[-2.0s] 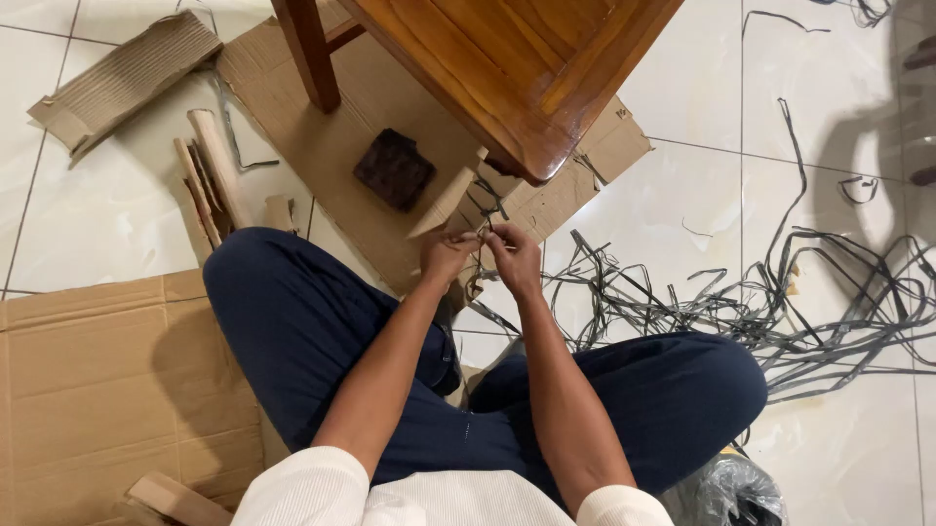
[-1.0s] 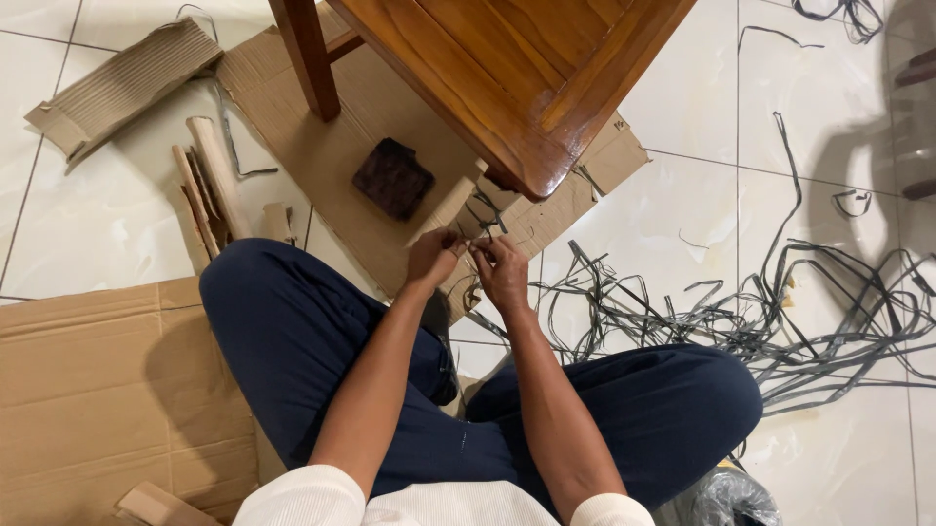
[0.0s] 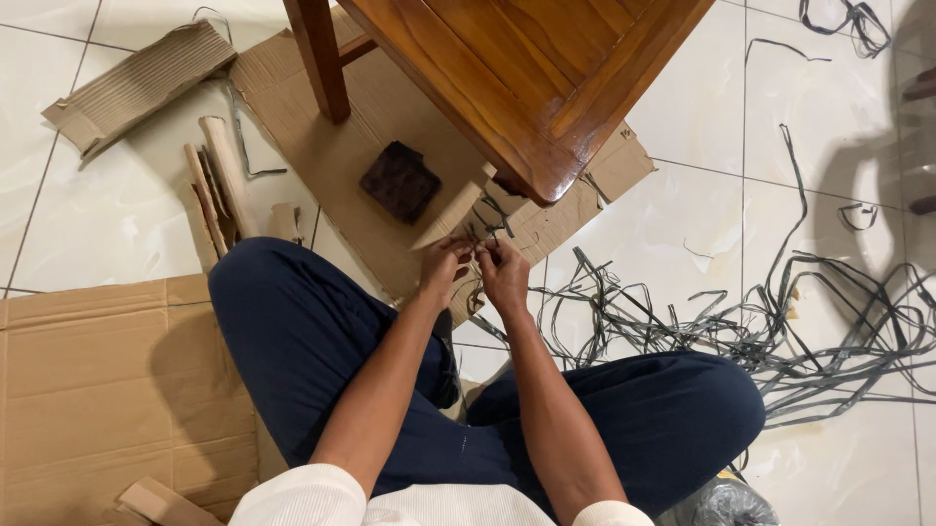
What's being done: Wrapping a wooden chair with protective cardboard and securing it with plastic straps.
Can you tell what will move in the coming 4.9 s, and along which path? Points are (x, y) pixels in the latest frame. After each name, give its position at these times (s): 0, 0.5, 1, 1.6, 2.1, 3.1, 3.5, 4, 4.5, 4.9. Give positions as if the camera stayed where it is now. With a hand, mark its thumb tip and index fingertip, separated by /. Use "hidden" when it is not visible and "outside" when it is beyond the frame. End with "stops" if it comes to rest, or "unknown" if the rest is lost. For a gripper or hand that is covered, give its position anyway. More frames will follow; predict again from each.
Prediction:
right hand: (480, 247)/(483, 246) (482, 259)/(483, 251) (495, 245)/(504, 246) (498, 241)/(507, 244) (492, 250)/(491, 252) (479, 248)/(484, 245) stops

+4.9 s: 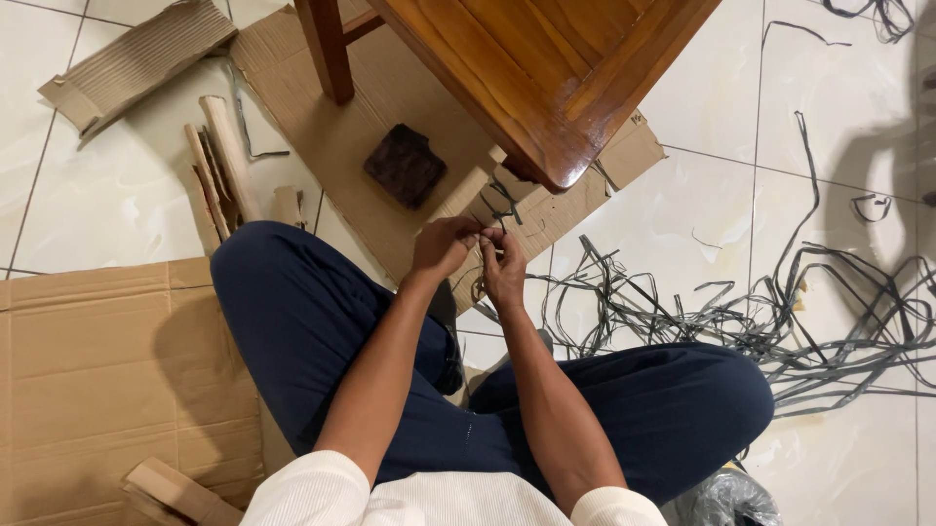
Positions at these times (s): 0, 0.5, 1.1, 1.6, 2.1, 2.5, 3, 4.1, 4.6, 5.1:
thin dark plastic strap: hidden hidden hidden hidden (549, 300) (575, 340) (578, 346) (579, 331) (588, 294) (568, 290)
left hand: (473, 232)/(475, 225) (471, 224)/(471, 221) (477, 223)/(477, 219) (494, 260)/(488, 257) (547, 307)/(542, 305) (579, 332)/(574, 327) (581, 338)/(575, 332) (578, 328)/(572, 323) (590, 276)/(588, 286) (571, 258)/(570, 263)
right hand: (484, 238)/(485, 233) (492, 240)/(496, 241) (485, 246)/(490, 248) (496, 261)/(500, 256) (556, 301)/(562, 298) (600, 339)/(609, 339) (606, 356)/(611, 359) (590, 323)/(590, 331) (590, 304)/(589, 307) (568, 317)/(568, 311)

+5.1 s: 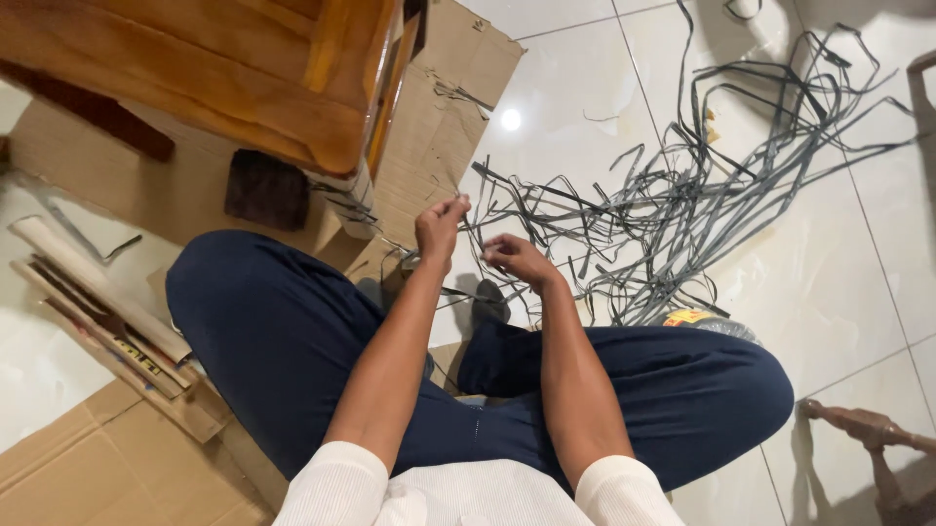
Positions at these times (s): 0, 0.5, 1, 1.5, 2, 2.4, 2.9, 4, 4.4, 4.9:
thin dark plastic strap: (474, 229) (434, 210) (388, 213) (401, 214) (400, 224) (381, 239) (386, 268) (388, 267) (385, 266) (374, 269)
left hand: (460, 197)/(464, 202) (424, 220)/(422, 224) (342, 213)/(337, 209) (382, 209)/(379, 187) (375, 216)/(375, 216) (355, 245)/(352, 244) (373, 263)/(371, 263) (392, 261)/(390, 262) (389, 272)/(386, 270) (381, 274)/(373, 268)
right hand: (485, 255)/(483, 249) (460, 220)/(457, 225) (426, 198)/(424, 207) (417, 221)/(414, 216) (416, 229)/(408, 227) (407, 228)/(410, 237) (390, 265)/(393, 265) (396, 274)/(390, 272) (375, 265)/(382, 264) (372, 277)/(368, 268)

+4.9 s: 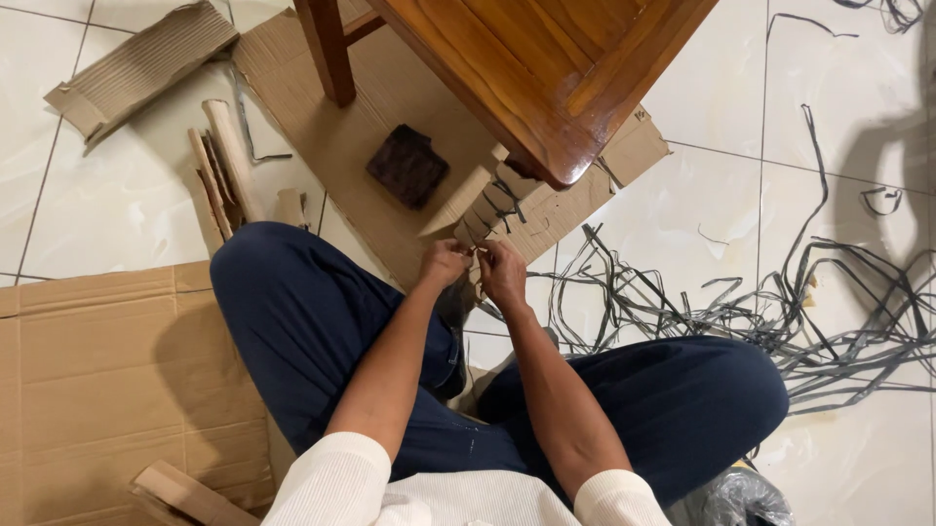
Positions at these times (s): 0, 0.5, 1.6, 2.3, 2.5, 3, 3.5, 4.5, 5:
left hand: (472, 259)/(467, 251) (471, 244)/(465, 242) (470, 244)/(471, 241) (461, 248)/(459, 240) (463, 246)/(462, 235) (461, 251)/(455, 238) (457, 250)/(453, 238) (478, 250)/(471, 250) (479, 244)/(472, 239)
right hand: (480, 253)/(480, 244) (477, 252)/(477, 245) (478, 244)/(480, 242) (490, 244)/(495, 242) (495, 237)/(501, 239) (496, 237)/(501, 238) (499, 236)/(504, 237) (482, 248)/(482, 243) (480, 246)/(483, 244)

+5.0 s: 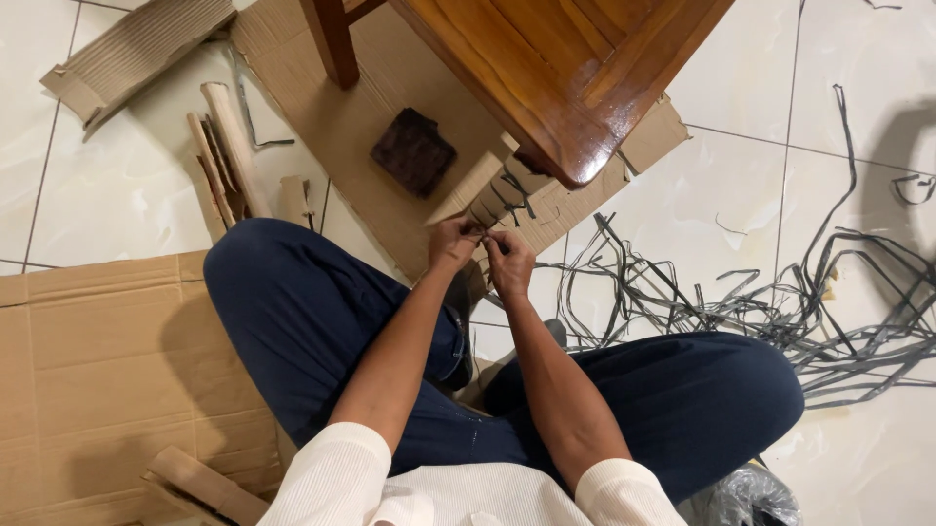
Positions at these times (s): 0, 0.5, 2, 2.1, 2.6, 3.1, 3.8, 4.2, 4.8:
thin dark plastic strap: (484, 232) (484, 228) (484, 227) (484, 226) (484, 227) (484, 228) (488, 227) (491, 226) (492, 203)
left hand: (486, 233)/(478, 227) (480, 228)/(477, 227) (477, 223)/(475, 224) (478, 225)/(475, 222) (482, 224)/(480, 225) (480, 228)/(477, 228) (480, 214)/(482, 220) (484, 216)/(482, 215) (501, 223)/(493, 223)
right hand: (487, 236)/(490, 233) (489, 235)/(489, 233) (487, 234)/(487, 230) (486, 234)/(485, 230) (486, 234)/(484, 231) (488, 232)/(489, 228) (494, 225)/(498, 232) (492, 232)/(496, 233) (509, 247)/(512, 242)

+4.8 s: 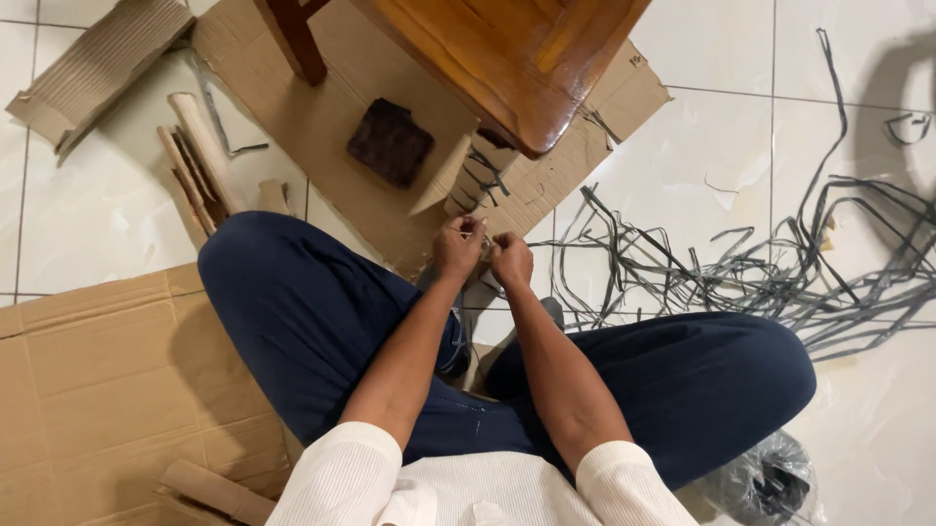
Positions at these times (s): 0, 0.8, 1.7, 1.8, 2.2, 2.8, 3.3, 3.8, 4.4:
thin dark plastic strap: (487, 240) (540, 240) (542, 245) (541, 245) (524, 244) (505, 248) (497, 230) (499, 187) (479, 215)
left hand: (483, 220)/(475, 221) (531, 245)/(523, 248) (528, 238)/(520, 240) (528, 242)/(519, 245) (521, 257)/(516, 258) (486, 266)/(482, 271) (453, 180)/(448, 181) (473, 168)/(482, 170) (445, 205)/(439, 206)
right hand: (495, 244)/(497, 238) (548, 256)/(550, 249) (564, 224)/(564, 224) (560, 221)/(560, 226) (539, 215)/(540, 221) (534, 221)/(534, 224) (537, 205)/(538, 215) (516, 197)/(517, 203) (510, 204)/(514, 211)

